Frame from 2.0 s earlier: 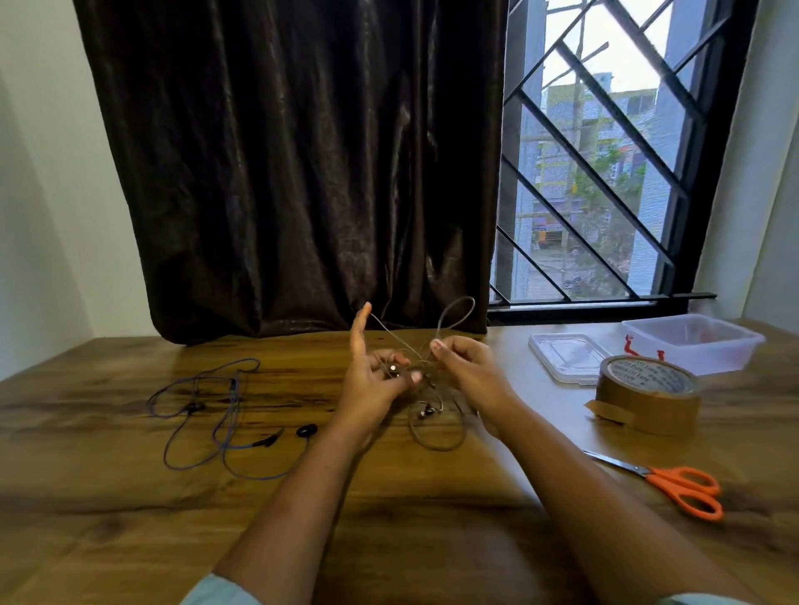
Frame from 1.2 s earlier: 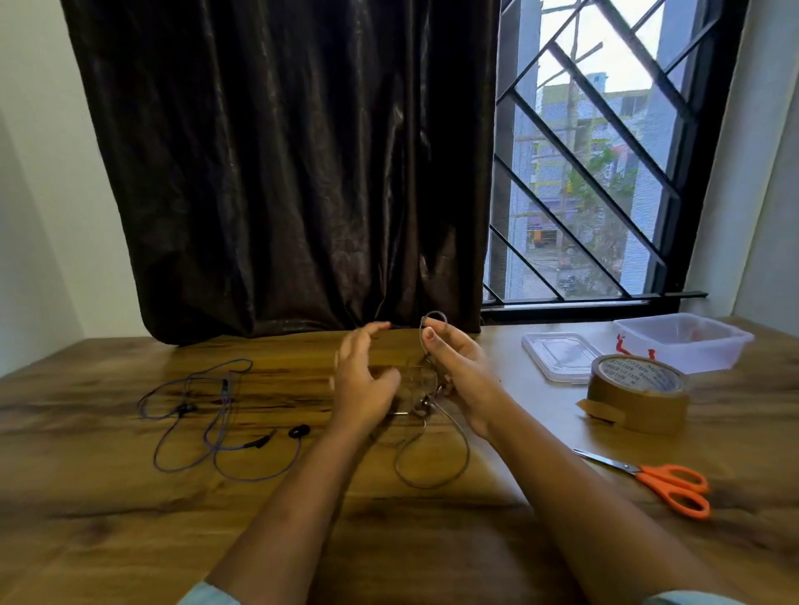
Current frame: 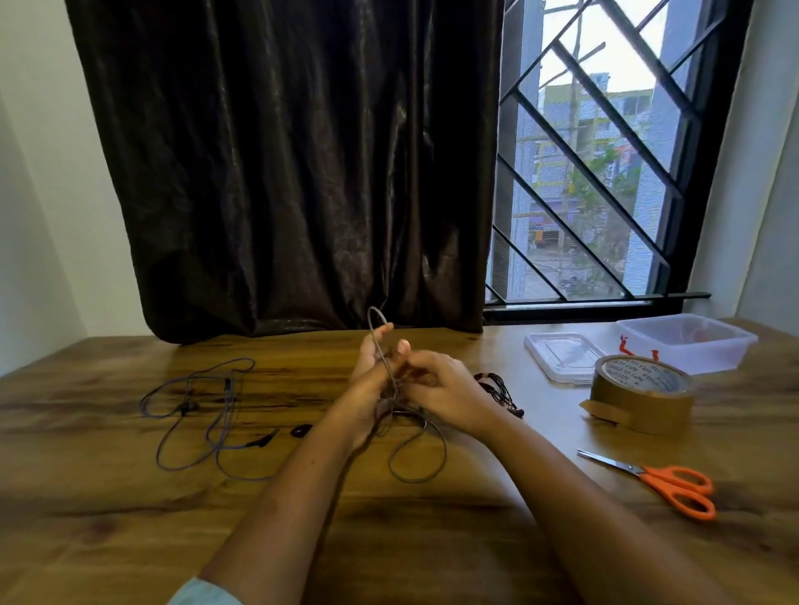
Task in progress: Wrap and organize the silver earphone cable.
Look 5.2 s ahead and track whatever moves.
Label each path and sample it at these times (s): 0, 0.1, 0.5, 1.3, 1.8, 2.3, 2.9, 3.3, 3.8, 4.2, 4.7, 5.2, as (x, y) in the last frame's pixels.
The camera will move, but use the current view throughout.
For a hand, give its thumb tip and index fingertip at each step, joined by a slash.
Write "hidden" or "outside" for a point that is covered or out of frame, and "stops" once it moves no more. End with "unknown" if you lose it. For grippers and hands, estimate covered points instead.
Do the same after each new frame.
silver earphone cable: (406, 409) (398, 409) (402, 393) (382, 394) (377, 395) (411, 385) (408, 404) (408, 384) (420, 389) (422, 396) (418, 399) (387, 400)
left hand: (410, 342)/(398, 323) (392, 326)/(389, 325) (310, 346)/(328, 348) (337, 314)/(394, 330) (338, 316)/(417, 340) (372, 318)/(393, 331) (341, 317)/(392, 339) (281, 311)/(368, 312) (378, 352)/(349, 306) (352, 337)/(357, 307) (386, 329)/(396, 327) (295, 342)/(294, 336)
right hand: (396, 384)/(382, 372) (384, 397)/(371, 389) (451, 337)/(445, 348) (394, 380)/(396, 360) (389, 404)/(392, 381) (432, 337)/(430, 355) (379, 372)/(384, 387) (455, 345)/(453, 349) (477, 310)/(443, 340) (474, 313)/(407, 342) (426, 334)/(413, 362) (448, 322)/(439, 332)

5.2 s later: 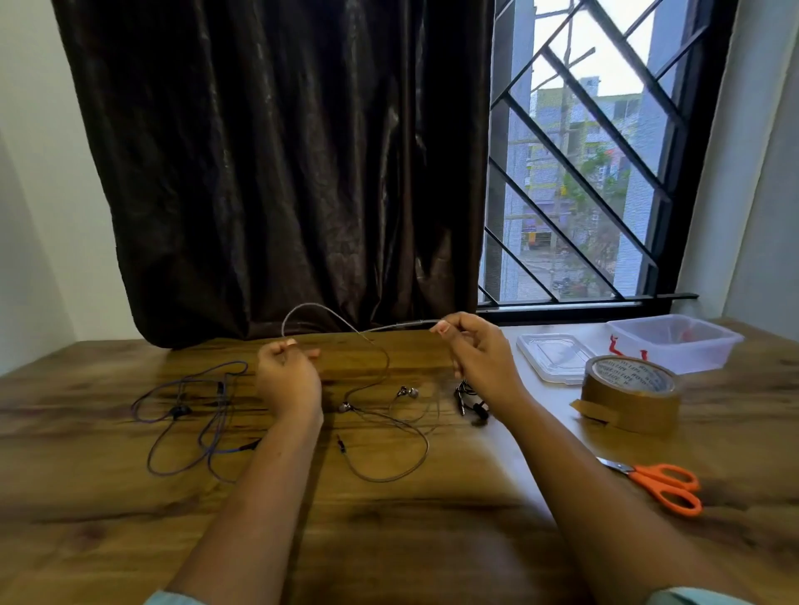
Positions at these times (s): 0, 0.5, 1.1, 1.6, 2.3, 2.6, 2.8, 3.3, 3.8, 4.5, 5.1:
silver earphone cable: (381, 402) (410, 422) (376, 405) (386, 412) (385, 411) (379, 413) (367, 420) (385, 422) (413, 411) (428, 421) (406, 409)
left hand: (288, 344)/(287, 339) (418, 339)/(426, 337) (252, 339)/(262, 335) (335, 330)/(348, 333) (356, 336)/(363, 342) (312, 333)/(324, 333) (276, 336)/(289, 333) (343, 338)/(350, 340) (353, 379)/(346, 351) (441, 384)/(453, 369) (355, 335)/(363, 335)
right hand: (441, 323)/(432, 334) (414, 336)/(402, 340) (417, 346)/(418, 355) (408, 349)/(413, 375) (406, 352)/(400, 342) (400, 385)/(398, 364) (392, 411)/(390, 379) (427, 370)/(419, 370) (437, 332)/(442, 313) (450, 300)/(443, 343) (412, 377)/(411, 351)

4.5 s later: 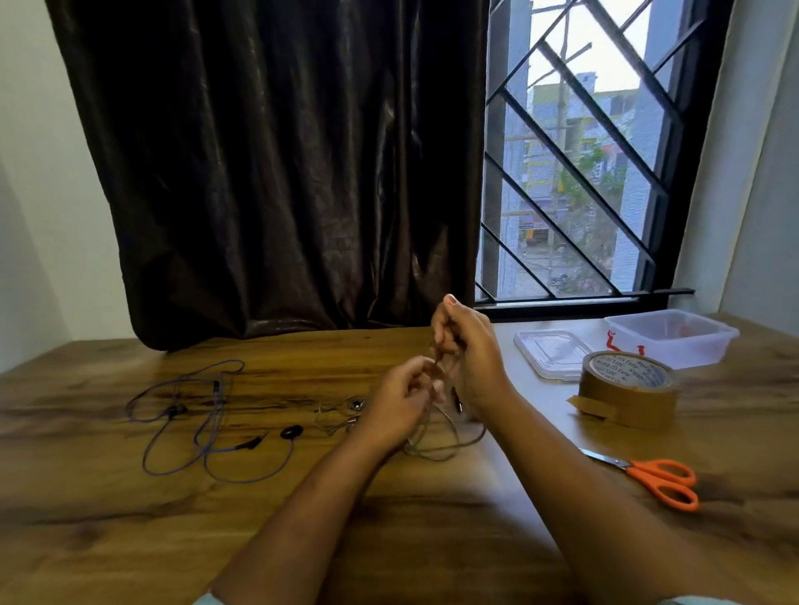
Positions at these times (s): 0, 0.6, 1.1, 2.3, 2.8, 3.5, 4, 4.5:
silver earphone cable: (424, 418) (403, 406) (416, 414) (425, 407) (381, 398) (377, 400) (392, 412) (411, 388)
left hand: (437, 381)/(450, 366) (351, 333)/(359, 332) (390, 329)/(415, 333) (402, 337)/(434, 327) (354, 322)/(364, 302) (351, 318)/(356, 296) (382, 344)/(376, 300) (397, 355)/(433, 341)
right hand: (446, 296)/(439, 339) (408, 374)/(407, 348) (435, 335)/(440, 348) (425, 329)/(426, 351) (382, 378)/(379, 393) (398, 380)/(398, 393) (390, 371)/(386, 381) (432, 319)/(427, 334)

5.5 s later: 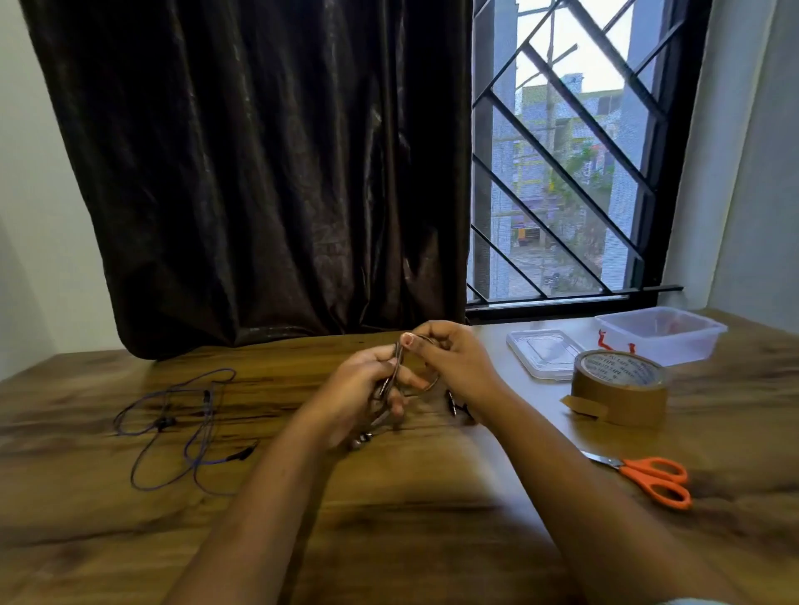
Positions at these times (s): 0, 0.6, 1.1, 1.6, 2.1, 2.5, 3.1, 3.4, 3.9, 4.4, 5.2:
silver earphone cable: (399, 384) (396, 373) (348, 369) (400, 387) (392, 368) (355, 368) (404, 383) (401, 366) (361, 350) (369, 358) (377, 363)
left hand: (397, 361)/(424, 351) (392, 343)/(422, 333) (326, 322)/(315, 294) (392, 356)/(411, 371) (379, 337)/(411, 329) (342, 325)/(354, 305) (390, 357)/(413, 370) (384, 336)/(421, 340) (351, 335)/(357, 309) (375, 358)/(394, 345) (375, 356)/(390, 329)
right hand: (402, 336)/(400, 346) (415, 329)/(406, 344) (359, 389)/(364, 414) (406, 346)/(403, 355) (412, 347)/(403, 362) (365, 399)/(355, 411) (403, 334)/(404, 358) (414, 328)/(406, 347) (387, 377)/(380, 384) (378, 374)/(360, 363) (396, 360)/(380, 350)

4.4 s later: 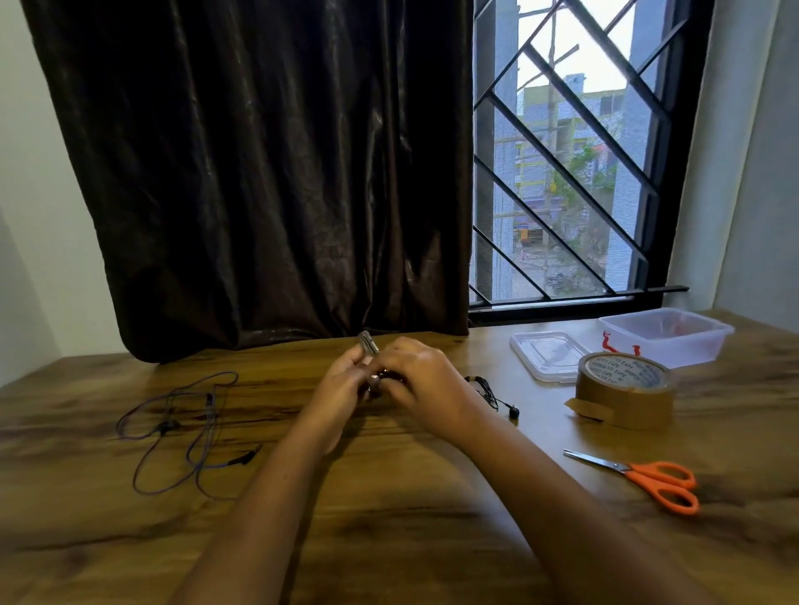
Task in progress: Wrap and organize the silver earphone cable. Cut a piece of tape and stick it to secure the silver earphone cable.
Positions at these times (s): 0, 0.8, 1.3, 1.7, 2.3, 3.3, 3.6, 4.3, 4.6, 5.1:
silver earphone cable: (371, 362) (379, 366) (394, 369) (390, 364) (384, 363) (373, 371) (394, 379) (468, 412) (479, 413) (466, 397)
left hand: (377, 361)/(396, 348) (377, 359)/(392, 332) (393, 363)/(405, 332) (392, 364)/(404, 332) (382, 353)/(391, 325) (365, 349)/(387, 328) (389, 353)/(417, 340) (459, 388)/(488, 379) (475, 380)/(506, 378) (459, 363)/(472, 382)
right hand: (380, 378)/(362, 367) (398, 363)/(381, 353) (401, 361)/(389, 357) (384, 379)/(387, 352) (383, 374)/(390, 325) (385, 351)/(382, 332) (398, 375)/(386, 375) (632, 384)/(629, 370) (639, 402)/(629, 383) (637, 399)/(636, 403)

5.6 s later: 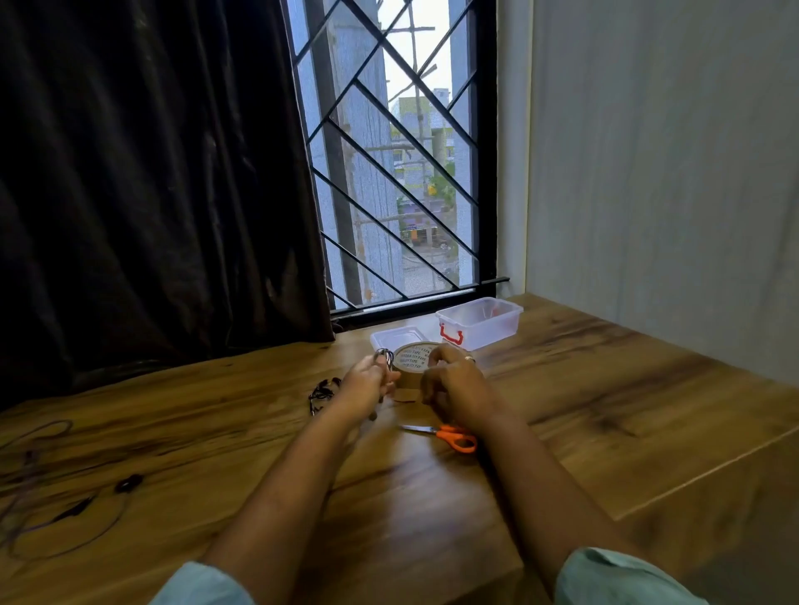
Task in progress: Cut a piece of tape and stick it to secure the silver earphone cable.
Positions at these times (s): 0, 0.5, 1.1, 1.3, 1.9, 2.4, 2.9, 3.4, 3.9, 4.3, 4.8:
silver earphone cable: (381, 374) (356, 387) (306, 405) (302, 406) (308, 402) (300, 397) (296, 396) (283, 382) (292, 415) stops
small piece of brown tape: hidden (393, 351) (302, 369) (300, 373) (304, 368) (302, 364) (300, 349) (308, 330) (297, 341) (294, 359) (291, 388)
left hand: (382, 356)/(398, 360) (347, 354)/(349, 373) (289, 356)/(303, 381) (287, 356)/(299, 384) (299, 360)/(315, 373) (303, 370)/(308, 371) (288, 355)/(300, 374) (261, 349)/(277, 366) (298, 372)/(306, 377) (288, 368)/(300, 382) (282, 374)/(288, 387)
right hand: (437, 396)/(429, 401) (395, 348)/(390, 354) (309, 378)/(298, 373) (303, 377)/(294, 372) (307, 373)/(301, 364) (305, 371)/(302, 364) (293, 373)/(299, 345) (293, 379)/(308, 329) (297, 389)/(297, 340) (297, 380)/(291, 356) (304, 386)/(289, 387)

